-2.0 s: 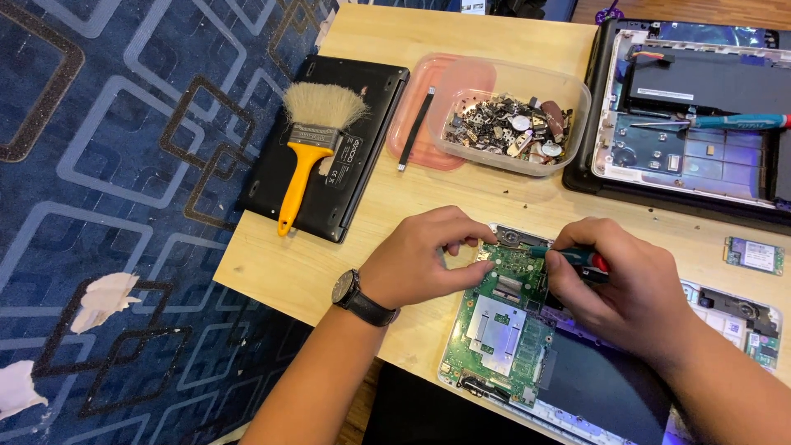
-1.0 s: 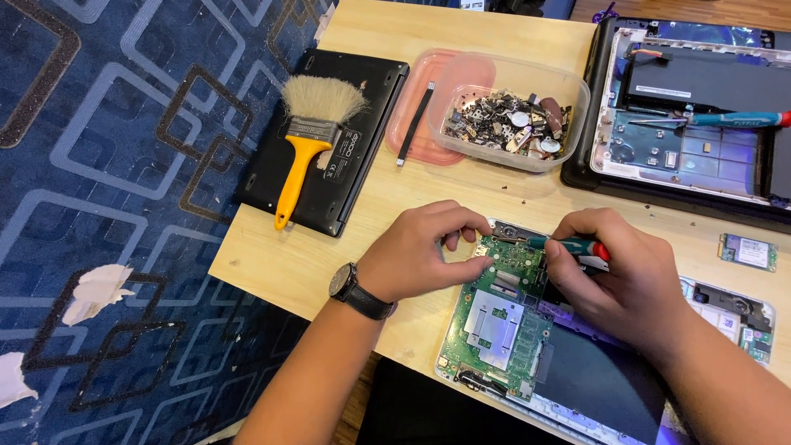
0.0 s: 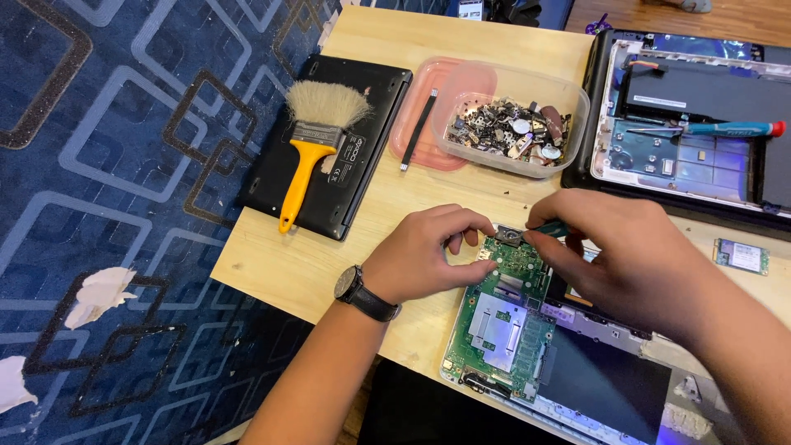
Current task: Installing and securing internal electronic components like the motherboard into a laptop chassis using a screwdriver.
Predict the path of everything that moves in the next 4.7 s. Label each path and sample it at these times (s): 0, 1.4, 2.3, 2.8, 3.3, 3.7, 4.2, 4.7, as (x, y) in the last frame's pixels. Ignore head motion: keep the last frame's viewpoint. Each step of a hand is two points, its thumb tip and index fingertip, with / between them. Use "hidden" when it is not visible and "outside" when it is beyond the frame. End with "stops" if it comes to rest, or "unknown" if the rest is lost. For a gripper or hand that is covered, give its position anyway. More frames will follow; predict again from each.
teal precision screwdriver with red cap: (549, 230) hidden hidden (518, 230) (516, 232) (515, 234) hidden hidden
right hand: (532, 246)/(536, 236) (481, 225)/(508, 216) (499, 237)/(495, 228) (499, 242)/(512, 229) (486, 217)/(512, 220) (499, 240)/(509, 228) (510, 233)/(508, 215) (509, 235)/(504, 210)

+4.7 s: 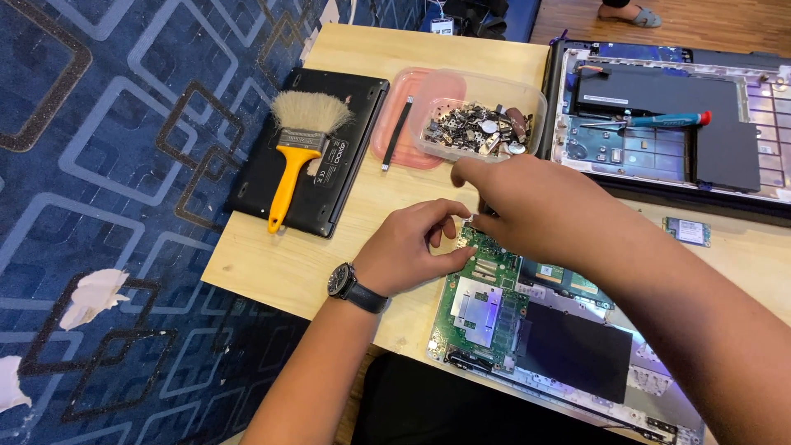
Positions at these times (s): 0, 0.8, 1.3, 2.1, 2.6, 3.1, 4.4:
teal precision screwdriver with red cap: hidden hidden hidden (596, 197) (615, 191) (608, 214) (581, 233)
left hand: (468, 252)/(466, 216) (467, 254)/(466, 216) (467, 253)/(464, 215) (439, 204)/(437, 196) (512, 237)/(506, 234) (513, 233)/(518, 228) (507, 252)/(511, 235)
right hand: (481, 218)/(475, 197) (483, 223)/(480, 210) (473, 221)/(468, 210) (568, 184)/(581, 179) (587, 179)/(602, 168) (576, 217)/(583, 217) (561, 244)/(561, 241)

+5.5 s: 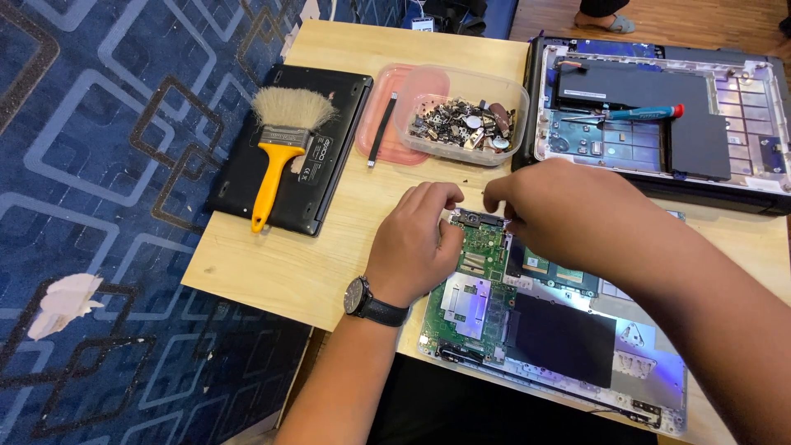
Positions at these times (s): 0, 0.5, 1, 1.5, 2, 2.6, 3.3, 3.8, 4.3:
teal precision screwdriver with red cap: hidden hidden hidden hidden (533, 216) (630, 197) (657, 196) (676, 193) (614, 219)
clear plastic tub of screws and small parts: (462, 116) (462, 116) (462, 116) (462, 116) (462, 116) (462, 116) (468, 89) stops
left hand: (445, 225)/(460, 201) (446, 222)/(455, 196) (445, 222)/(459, 195) (441, 219)/(460, 195) (444, 210)/(456, 190) (489, 188)/(483, 183) (462, 158)/(458, 154) (470, 177)/(458, 176) (445, 281)/(443, 274)
right hand: (511, 229)/(502, 215) (503, 217)/(523, 216) (521, 222)/(507, 198) (504, 227)/(510, 211) (526, 235)/(528, 226) (598, 196)/(609, 190) (625, 185)/(645, 186) (645, 181)/(660, 182) (590, 212)/(598, 213)

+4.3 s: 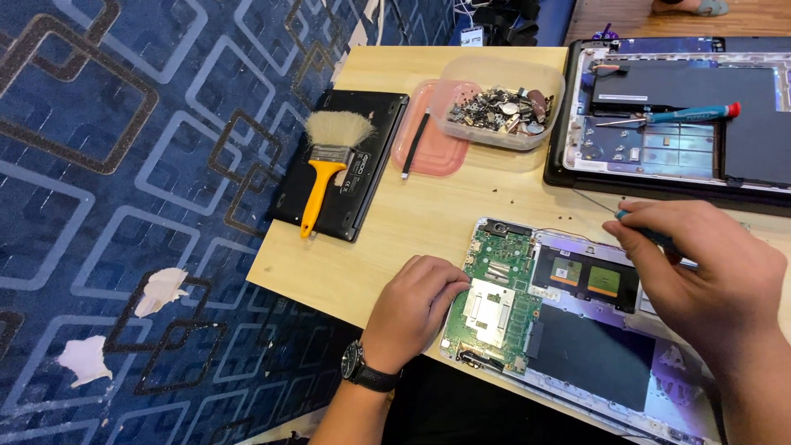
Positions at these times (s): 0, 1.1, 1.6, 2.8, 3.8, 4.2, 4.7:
teal precision screwdriver with red cap: (640, 227) (512, 286) (513, 285) (525, 279) stops
left hand: (465, 286)/(464, 279) (438, 306)/(440, 292) (446, 306)/(454, 278) (451, 307)/(458, 286) (453, 310)/(455, 292) stops
right hand: (614, 220)/(622, 221) (489, 300)/(489, 296) (491, 301)/(494, 295) (504, 293)/(504, 287) (499, 296)/(500, 289) stops

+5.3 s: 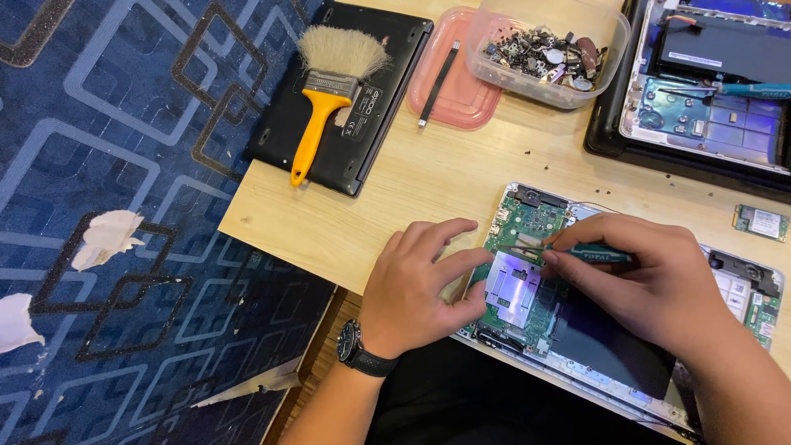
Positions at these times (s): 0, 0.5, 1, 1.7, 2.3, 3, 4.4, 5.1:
teal precision screwdriver with red cap: (578, 252) (566, 262) hidden hidden hidden (673, 209) outside (766, 257)
left hand: (480, 284)/(489, 262) (482, 283)/(483, 248) (481, 283)/(481, 237) (482, 285)/(473, 227) (485, 287)/(475, 230) (478, 274)/(469, 217) (574, 269)/(574, 259) (568, 308)/(575, 267)
right hand: (551, 263)/(553, 256) (536, 275)/(539, 269) (503, 254)/(520, 242) (493, 260)/(501, 237) (498, 255)/(506, 245) (607, 213)/(634, 181) outside (689, 256)/(718, 247)

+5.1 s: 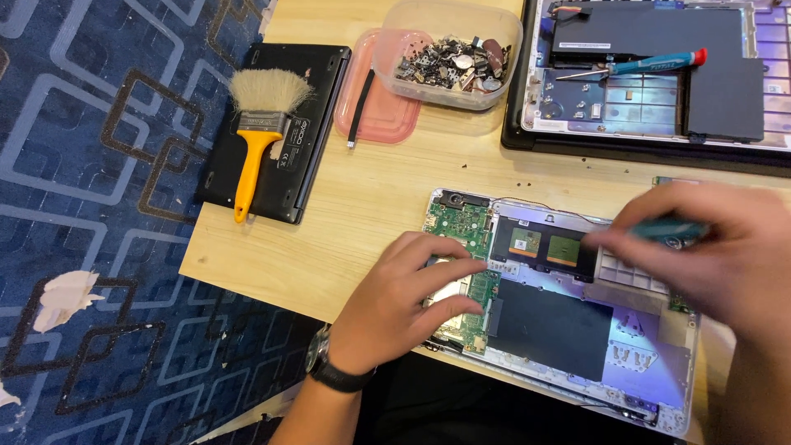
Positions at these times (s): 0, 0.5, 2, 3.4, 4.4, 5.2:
teal precision screwdriver with red cap: (655, 231) (572, 271) (532, 293) hidden hidden hidden
left hand: (479, 306)/(482, 266) (454, 304)/(450, 262) (449, 307)/(444, 262) (454, 321)/(457, 284) (452, 316)/(457, 282) (459, 311)/(462, 283)
right hand: (591, 239)/(615, 227) (533, 289)/(552, 280) (525, 311)/(525, 302) (499, 288)/(523, 278) (504, 298)/(501, 277) (496, 311)/(497, 290)

